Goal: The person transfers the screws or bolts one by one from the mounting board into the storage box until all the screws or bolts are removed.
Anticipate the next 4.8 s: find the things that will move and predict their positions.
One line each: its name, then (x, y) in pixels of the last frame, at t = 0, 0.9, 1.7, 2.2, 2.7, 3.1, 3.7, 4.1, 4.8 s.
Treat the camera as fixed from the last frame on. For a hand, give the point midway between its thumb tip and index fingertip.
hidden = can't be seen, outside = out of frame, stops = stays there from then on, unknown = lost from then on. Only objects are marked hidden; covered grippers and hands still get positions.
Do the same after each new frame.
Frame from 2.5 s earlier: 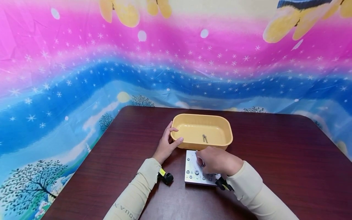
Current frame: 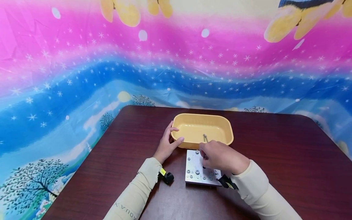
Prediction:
thick silver bolt: hidden (205, 145) (209, 138) (208, 138) (210, 135) (209, 136) (209, 138) stops
right hand: (205, 160) (205, 152) (208, 143) (207, 141) (210, 138) stops

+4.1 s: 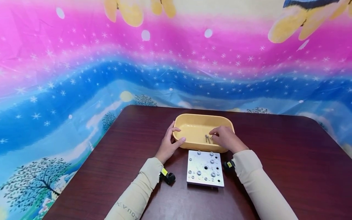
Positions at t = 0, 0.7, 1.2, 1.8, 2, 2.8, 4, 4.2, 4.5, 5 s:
right hand: (213, 135) (213, 136) (212, 136) (212, 138) (211, 150) (210, 176) stops

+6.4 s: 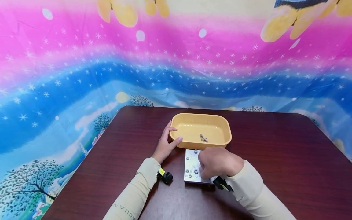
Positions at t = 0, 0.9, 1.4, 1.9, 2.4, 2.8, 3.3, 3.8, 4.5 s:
slim silver bolt: hidden (198, 168) (196, 159) (195, 152) (204, 143) (209, 137) (211, 137) (209, 138) (208, 139)
right hand: (210, 172) (207, 165) (202, 157) (196, 150) (204, 140) (210, 134) stops

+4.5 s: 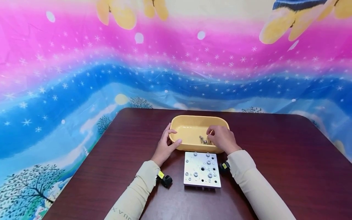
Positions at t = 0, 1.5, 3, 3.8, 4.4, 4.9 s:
right hand: (210, 136) (211, 132) (195, 176) (194, 180) stops

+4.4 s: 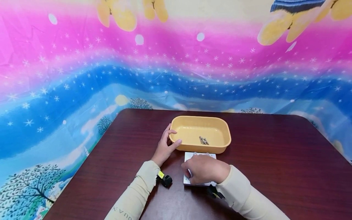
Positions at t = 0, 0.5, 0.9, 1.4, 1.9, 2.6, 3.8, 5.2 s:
slim silver bolt: hidden hidden hidden hidden hidden hidden (202, 145) (211, 139)
right hand: (192, 181) (193, 179) (193, 179) (193, 178) (194, 178) (194, 174) (202, 145) (214, 134)

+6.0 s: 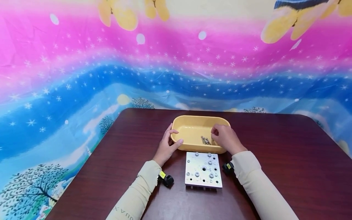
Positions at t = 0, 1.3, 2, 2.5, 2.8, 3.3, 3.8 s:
right hand: (215, 135) (213, 135) (210, 135) (199, 158) (193, 169) (191, 175) (191, 176)

